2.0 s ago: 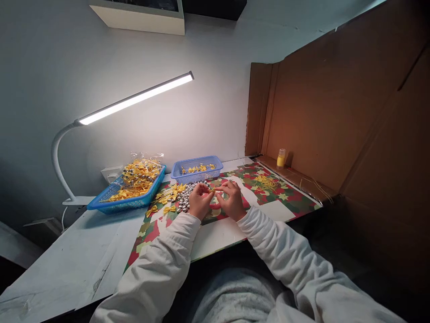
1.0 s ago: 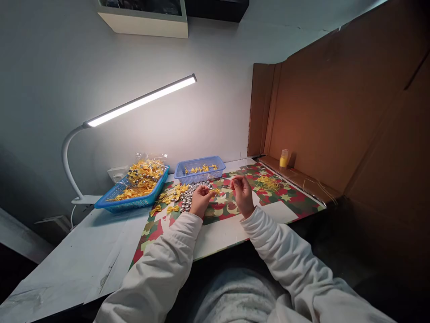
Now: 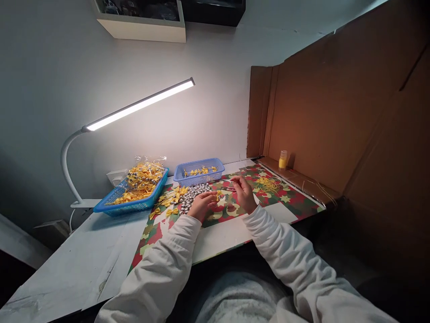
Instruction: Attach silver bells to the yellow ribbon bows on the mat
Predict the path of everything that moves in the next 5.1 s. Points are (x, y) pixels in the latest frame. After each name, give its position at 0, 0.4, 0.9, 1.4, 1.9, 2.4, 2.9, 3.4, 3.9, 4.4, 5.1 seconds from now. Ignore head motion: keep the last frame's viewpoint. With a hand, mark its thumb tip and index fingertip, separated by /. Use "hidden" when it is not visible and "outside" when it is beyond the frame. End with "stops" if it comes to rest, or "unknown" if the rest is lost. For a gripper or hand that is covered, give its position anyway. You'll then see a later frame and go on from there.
right hand: (234, 182)/(231, 182) (223, 196)/(223, 198) stops

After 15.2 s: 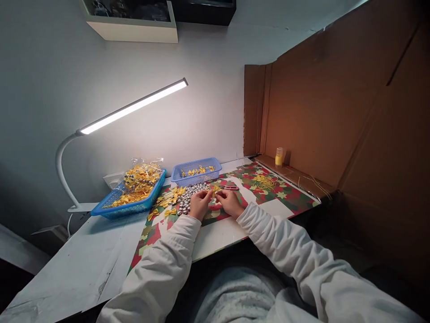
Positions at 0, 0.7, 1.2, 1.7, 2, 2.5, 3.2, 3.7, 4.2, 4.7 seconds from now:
yellow ribbon bow: (216, 190) (217, 193) (218, 195) (217, 200) (211, 200) stops
thin needle with thread: hidden (217, 191) (227, 182) (228, 180) (211, 183) (209, 183) (210, 184) (208, 185) (208, 189) (208, 191)
left hand: (214, 191)/(212, 195) (215, 195)/(213, 199) (214, 199)/(214, 201) (214, 199)/(215, 201) (204, 195)/(210, 188) (206, 186)/(209, 191) (199, 182)/(210, 186) (213, 195)/(213, 193) (210, 193)/(209, 196) (210, 194)/(210, 198)
right hand: (215, 195)/(215, 199) (218, 191)/(217, 191) (228, 180)/(226, 182) (230, 178)/(228, 180) (215, 184)/(213, 185) (210, 183)/(210, 184) (213, 183)/(212, 185) (211, 186)/(210, 188) (206, 198)/(208, 198) (210, 194)/(207, 194)

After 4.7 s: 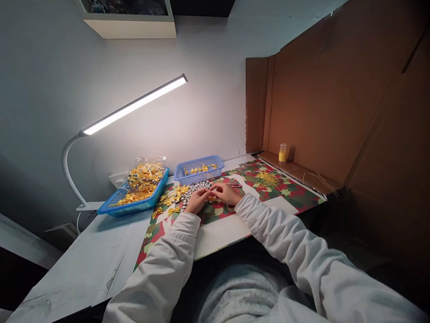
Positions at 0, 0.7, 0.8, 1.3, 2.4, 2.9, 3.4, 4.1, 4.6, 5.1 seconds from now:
thin needle with thread: (210, 189) (211, 191) (211, 191) (210, 192) (210, 190) (211, 190) (211, 189) (212, 188) (219, 180) (215, 183)
left hand: (213, 192)/(213, 196) (210, 193)/(211, 197) (210, 193)/(210, 197) (208, 193)/(208, 198) (204, 193)/(205, 201) (206, 193)/(207, 200) (207, 194)/(208, 199) (213, 189)/(211, 193) (209, 194)/(208, 199) (211, 192)/(210, 196)
right hand: (213, 192)/(210, 192) (214, 192)/(214, 193) (214, 192)/(214, 193) (212, 194)/(213, 195) (213, 192)/(214, 194) (212, 193)/(213, 194) (212, 189)/(212, 190) (213, 188)/(214, 189) (220, 181)/(220, 184) (217, 182)/(218, 184)

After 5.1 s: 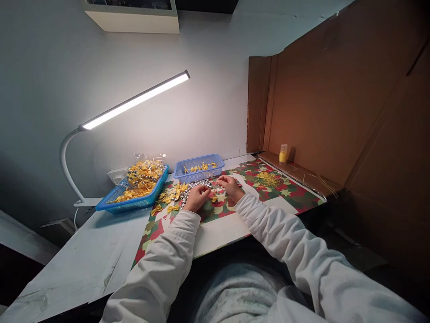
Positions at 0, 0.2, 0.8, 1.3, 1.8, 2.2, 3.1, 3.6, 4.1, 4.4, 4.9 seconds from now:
left hand: (210, 190)/(209, 194) (217, 200)/(212, 196) (210, 195)/(211, 194) (210, 192)/(213, 193) (210, 192)/(213, 193) (209, 192)/(210, 195) (213, 181)/(213, 185) (212, 181)/(213, 184) (210, 179)/(210, 183) (210, 178)/(211, 182) (211, 181)/(210, 186)
right hand: (217, 181)/(218, 183) (217, 181)/(218, 183) (217, 182)/(218, 184) (214, 182)/(215, 183) (214, 181)/(215, 183) (216, 180)/(217, 182) (213, 182)/(214, 183) (214, 190)/(212, 189) (215, 192)/(211, 193) (215, 193)/(211, 194) (216, 190)/(213, 190)

